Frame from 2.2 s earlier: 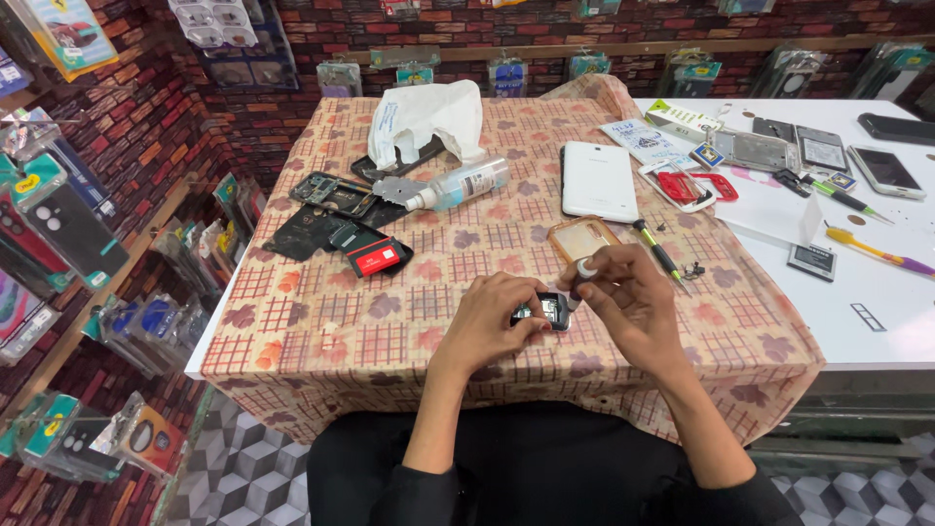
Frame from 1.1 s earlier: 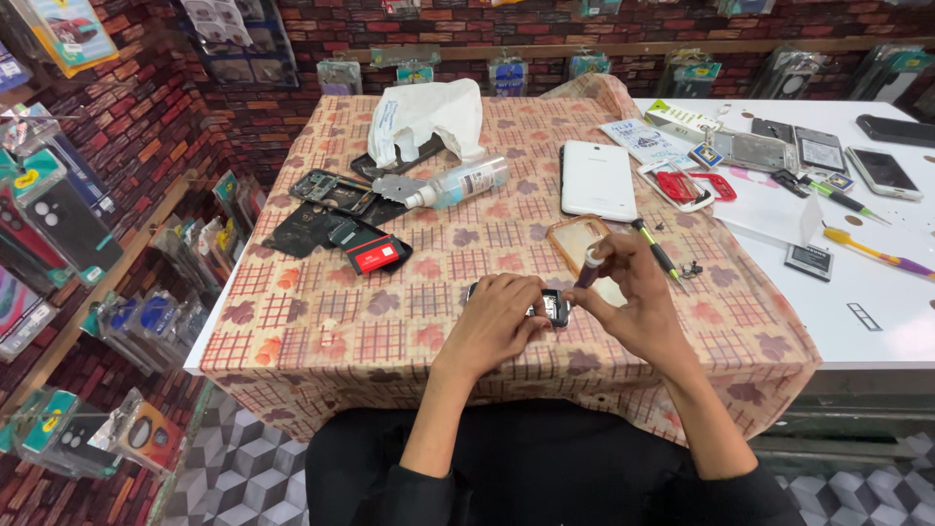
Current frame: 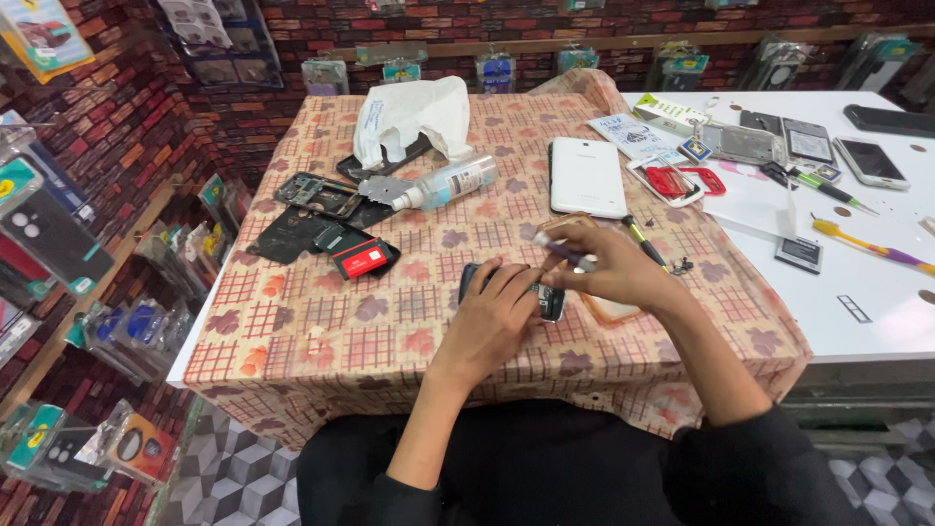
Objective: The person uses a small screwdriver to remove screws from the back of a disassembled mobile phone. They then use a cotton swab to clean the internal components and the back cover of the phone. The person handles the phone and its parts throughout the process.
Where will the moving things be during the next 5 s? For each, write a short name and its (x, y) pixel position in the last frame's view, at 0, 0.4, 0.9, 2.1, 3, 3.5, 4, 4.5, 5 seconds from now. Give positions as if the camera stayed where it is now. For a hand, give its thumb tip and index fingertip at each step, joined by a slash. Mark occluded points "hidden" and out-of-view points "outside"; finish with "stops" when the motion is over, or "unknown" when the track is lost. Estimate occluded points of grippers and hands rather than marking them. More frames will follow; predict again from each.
black keypad mobile phone: (511, 292) (551, 249) (599, 223) (579, 206) (580, 210) (590, 215) stops
small purple screwdriver with white cap: (565, 253) (580, 230) (613, 202) (620, 222) (614, 236) (614, 235) (616, 237) (619, 231) (702, 215)
left hand: (537, 323)/(536, 297) (515, 304)/(544, 266) (517, 293)/(526, 248) (514, 286)/(513, 258) (585, 219)/(566, 181) (599, 234)/(580, 184) (601, 232)/(583, 188) (594, 221)/(570, 177) (602, 227)/(547, 172)
right hand: (548, 283)/(544, 237) (572, 255)/(566, 232) (602, 231)/(608, 217) (588, 228)/(589, 222) (593, 253)/(589, 233) (594, 270)/(597, 208) (604, 275)/(594, 204) (598, 255)/(600, 197) (691, 208)/(676, 202)

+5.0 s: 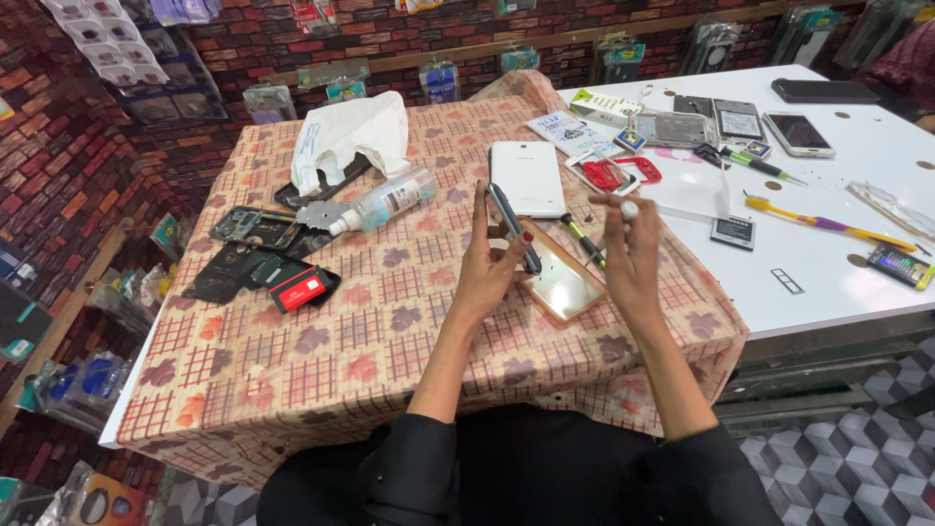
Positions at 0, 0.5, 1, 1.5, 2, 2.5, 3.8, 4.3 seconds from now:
small purple screwdriver with white cap: (625, 215) (603, 338) (577, 353) (584, 358) (580, 352) (550, 335) (558, 275) (554, 282)
left hand: (531, 236)/(477, 185) (521, 232)/(475, 189) (507, 239)/(484, 201) (505, 226)/(488, 197) (502, 225)/(491, 194) (498, 228)/(484, 200) (507, 231)/(483, 190) (507, 233)/(485, 189)
right hand: (613, 210)/(601, 204) (584, 327)/(593, 315) (562, 346)/(551, 324) (567, 347)/(556, 328) (563, 346)/(554, 322) (546, 351)/(540, 322) (532, 289)/(536, 268) (530, 293)/(535, 271)

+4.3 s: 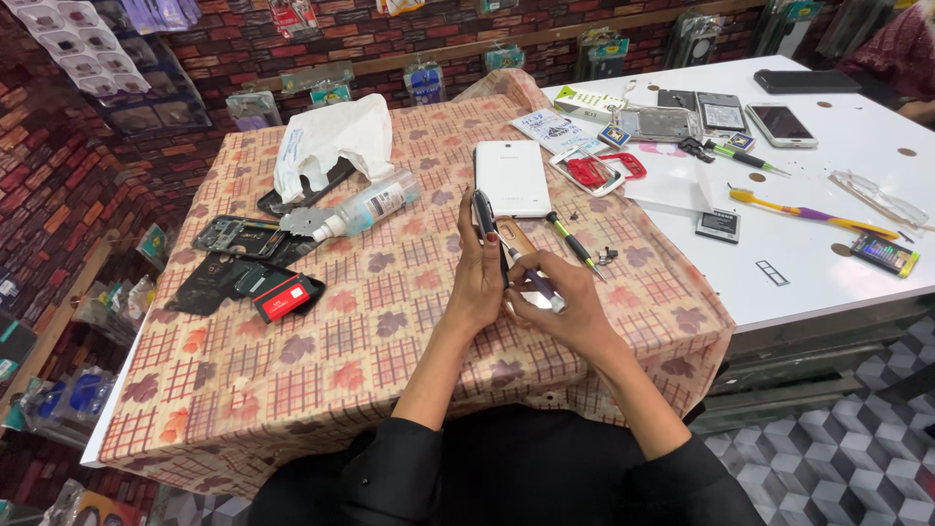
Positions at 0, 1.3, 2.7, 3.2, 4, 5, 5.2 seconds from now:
black keypad mobile phone: (491, 237) (496, 236) (501, 249) (507, 255) (512, 256) (508, 234) (510, 232)
small purple screwdriver with white cap: (538, 283) (585, 259) (536, 268) (531, 267) (536, 259) (553, 268) (555, 271)
left hand: (488, 236)/(466, 191) (472, 220)/(485, 188) (486, 225)/(483, 195) (491, 231)/(487, 200) (500, 223)/(483, 196) (526, 243)/(473, 195) (533, 245)/(480, 184)
right hand: (514, 295)/(518, 272) (565, 253)/(559, 235) (529, 301)/(518, 279) (526, 309)/(530, 282) (537, 300)/(540, 271) (538, 277)/(533, 255) (540, 280)/(533, 260)

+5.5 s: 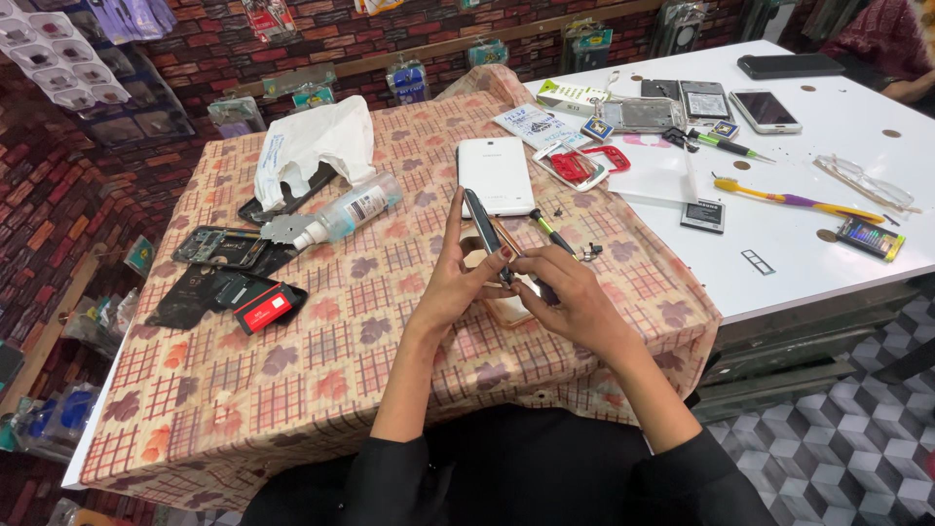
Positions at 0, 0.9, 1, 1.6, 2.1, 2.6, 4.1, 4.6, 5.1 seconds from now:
black keypad mobile phone: (488, 235) (500, 244) (500, 244) (487, 253) (487, 260) (485, 262) (487, 251) (496, 244) (496, 254)
small purple screwdriver with white cap: (539, 283) (535, 282) (535, 282) (516, 272) (512, 269) (514, 271) (529, 273) (557, 266) (556, 271)
left hand: (507, 254)/(456, 191) (515, 260)/(468, 194) (504, 263)/(466, 201) (483, 252)/(461, 199) (478, 254)/(455, 206) (462, 246)/(452, 219) (448, 228)/(450, 221) (477, 227)/(461, 208) (473, 244)/(460, 223)
right hand: (521, 291)/(516, 266) (526, 296)/(533, 274) (525, 297)/(532, 274) (520, 303)/(524, 282) (518, 305)/(519, 285) (520, 308)/(523, 286) (528, 286)/(527, 261) (536, 262)/(532, 223) (533, 272)/(523, 240)

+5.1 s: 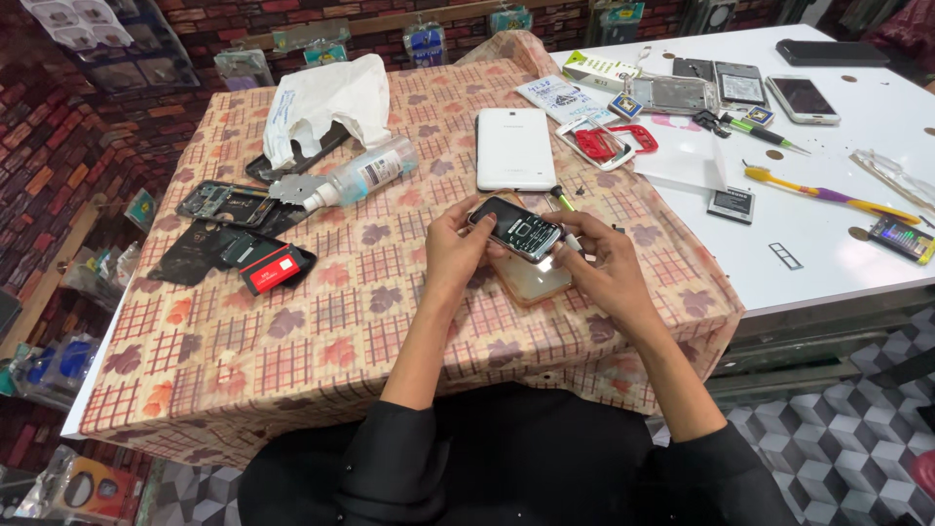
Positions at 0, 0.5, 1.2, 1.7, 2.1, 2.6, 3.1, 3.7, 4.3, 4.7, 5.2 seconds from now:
black keypad mobile phone: (516, 229) (520, 228) (537, 215) (536, 219) (538, 228) (542, 240) (540, 224) (440, 234) (424, 237) (428, 238) (429, 244)
small purple screwdriver with white cap: (579, 250) (581, 249) (596, 269) (594, 270) (597, 271) (599, 279) (600, 244) (513, 263) (495, 275) (500, 279) (627, 174)
left hand: (491, 217)/(478, 196) (482, 208)/(476, 184) (483, 197)/(485, 195) (479, 195)/(485, 207) (487, 202)/(494, 205) (497, 205)/(503, 205) (477, 196)/(489, 195) (468, 277)/(462, 247) (445, 273)/(447, 257) (443, 268)/(442, 256) (441, 269)/(430, 246)
right hand: (555, 250)/(547, 215) (557, 244)/(553, 230) (603, 214)/(577, 225) (598, 217)/(568, 231) (599, 235)/(570, 222) (601, 234)/(571, 222) (579, 232)/(576, 208) (478, 259)/(487, 228) (463, 261)/(468, 243) (466, 266)/(473, 248) (609, 193)/(644, 131)

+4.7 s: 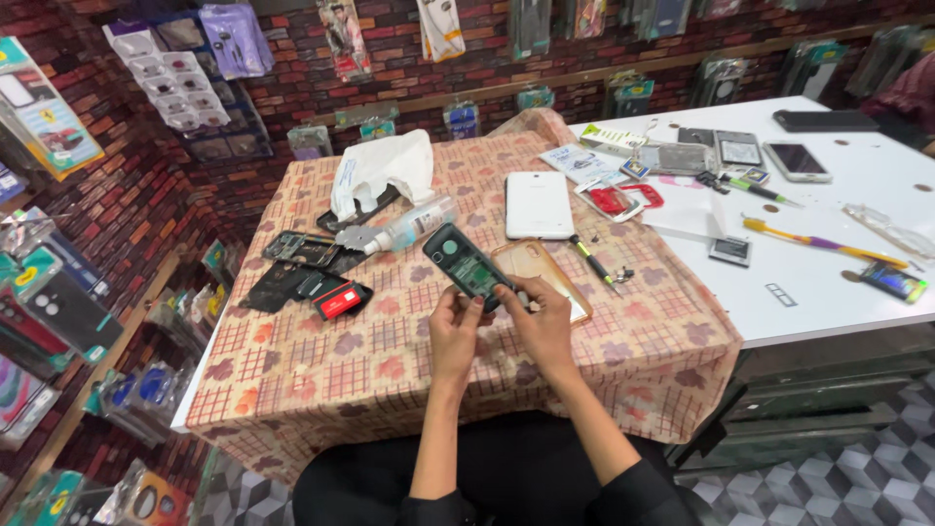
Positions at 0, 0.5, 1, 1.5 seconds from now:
black keypad mobile phone: (469, 267) (469, 274) (494, 282) (489, 289)
small purple screwdriver with white cap: (527, 301) (631, 217) (620, 241) (622, 246)
left hand: (481, 293)/(480, 283) (479, 294)/(469, 276) (492, 311)/(473, 277) (495, 311)/(463, 278)
right hand: (499, 289)/(505, 276) (618, 233)/(643, 183) (603, 244)/(601, 247) (593, 255)/(666, 207)

